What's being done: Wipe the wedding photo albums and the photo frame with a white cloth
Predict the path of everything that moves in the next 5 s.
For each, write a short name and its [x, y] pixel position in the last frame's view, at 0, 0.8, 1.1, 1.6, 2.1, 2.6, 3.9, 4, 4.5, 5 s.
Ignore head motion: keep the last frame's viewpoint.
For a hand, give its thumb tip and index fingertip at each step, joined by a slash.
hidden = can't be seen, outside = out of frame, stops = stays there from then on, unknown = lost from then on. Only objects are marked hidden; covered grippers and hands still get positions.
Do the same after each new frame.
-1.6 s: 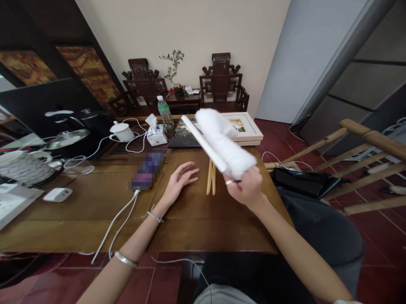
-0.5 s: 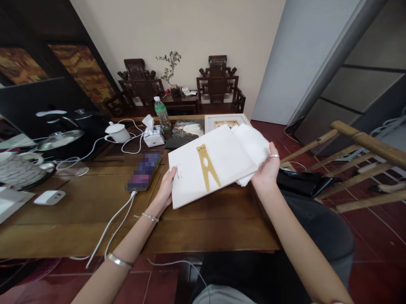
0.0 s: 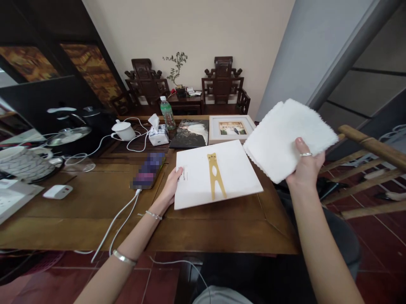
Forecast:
white cloth: [289, 139] [256, 164] [243, 178] [240, 177] [241, 176] [240, 171] [237, 157] [237, 161] [245, 190] [237, 156]
left hand: [185, 168]/[187, 169] [187, 169]/[187, 169] [189, 168]/[188, 171] [191, 178]/[185, 169] [194, 179]/[195, 170] stops
right hand: [294, 141]/[309, 135] [267, 185]/[262, 189] [256, 202]/[238, 204] [236, 202]/[230, 202] [237, 201]/[232, 201] [233, 189]/[228, 188] [233, 172]/[225, 168] [236, 179]/[227, 176] [247, 216]/[236, 215] [241, 170]/[224, 168]

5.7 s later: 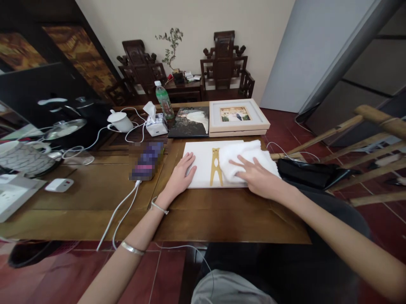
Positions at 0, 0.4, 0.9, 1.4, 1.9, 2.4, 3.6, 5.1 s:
white cloth: [246, 161] [244, 151] [249, 171] [225, 155] [224, 162] [221, 160] [222, 178] [207, 141]
right hand: [255, 179]/[235, 179] [250, 168]/[232, 167] [261, 193]/[237, 192] [222, 173]/[207, 170] [224, 180]/[206, 178] [212, 181]/[204, 177] [210, 205]/[203, 202] [191, 149]/[188, 151]

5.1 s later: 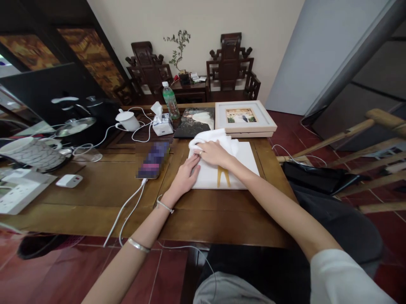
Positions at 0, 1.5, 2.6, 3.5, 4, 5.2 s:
white cloth: [213, 142] [247, 144] [247, 145] [232, 147] [230, 178] [228, 180]
right hand: [197, 150]/[194, 151] [235, 159]/[230, 156] [237, 159]/[233, 156] [215, 157]/[212, 154] [207, 205]/[211, 202] [216, 209]/[209, 205]

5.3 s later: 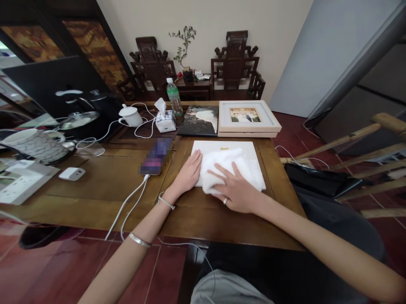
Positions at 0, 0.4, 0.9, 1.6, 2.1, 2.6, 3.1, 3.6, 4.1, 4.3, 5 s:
white cloth: [231, 171] [227, 144] [223, 174] [210, 141] [250, 148] [252, 162] [255, 162] [253, 151] [256, 169] [260, 179] [251, 144]
left hand: [201, 166]/[205, 154] [201, 161]/[203, 151] [197, 159]/[199, 146] [202, 165]/[206, 156] stops
right hand: [216, 195]/[210, 191] [211, 158]/[207, 154] [215, 199]/[209, 200] [195, 144]/[195, 146] [241, 157]/[235, 157] [252, 185]/[244, 182] [262, 188]/[244, 185] [253, 170]/[239, 168] [263, 194]/[244, 191] [267, 207]/[247, 204] [253, 157]/[241, 157]

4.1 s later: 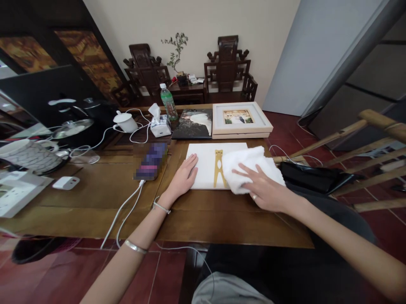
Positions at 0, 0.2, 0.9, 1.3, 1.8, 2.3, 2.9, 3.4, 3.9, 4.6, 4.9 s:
white cloth: [250, 169] [253, 178] [244, 145] [253, 182] [227, 146] [226, 175] [223, 155] [224, 162] [223, 160] [224, 146] [209, 164]
left hand: [197, 168]/[200, 158] [197, 168]/[201, 157] [197, 168]/[200, 158] [198, 168]/[200, 158] [198, 168]/[200, 158] [197, 168]/[200, 158] [198, 168]/[200, 157] [197, 168]/[200, 157] [196, 167]/[200, 157] [196, 165]/[199, 155] [176, 157]/[186, 147]
right hand: [257, 193]/[239, 192] [261, 206]/[242, 204] [246, 157]/[235, 158] [259, 206]/[241, 204] [217, 161]/[207, 156] [216, 204]/[207, 196] [212, 174]/[206, 172] [211, 181]/[206, 179] [210, 179]/[205, 177] [204, 159]/[202, 158] [198, 188]/[193, 190]

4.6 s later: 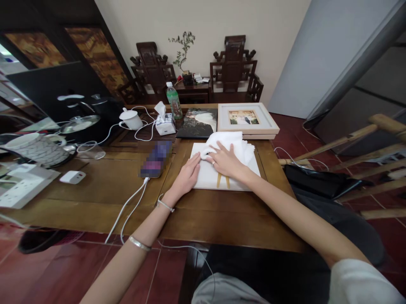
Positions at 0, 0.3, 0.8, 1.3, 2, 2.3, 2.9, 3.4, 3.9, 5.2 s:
white cloth: [229, 147] [214, 164] [224, 151] [214, 142] [257, 175] [247, 144] [261, 181] [243, 147] [232, 178] [228, 148]
left hand: [201, 164]/[203, 155] [181, 156]/[191, 146] [203, 165]/[206, 158] stops
right hand: [209, 159]/[207, 158] [203, 188]/[197, 189] [214, 164]/[211, 165] [201, 144]/[203, 150] [257, 196]/[251, 198] [242, 149]/[238, 151] [258, 200]/[253, 203] [233, 148]/[230, 155] [220, 203]/[215, 205] [213, 164]/[208, 161]

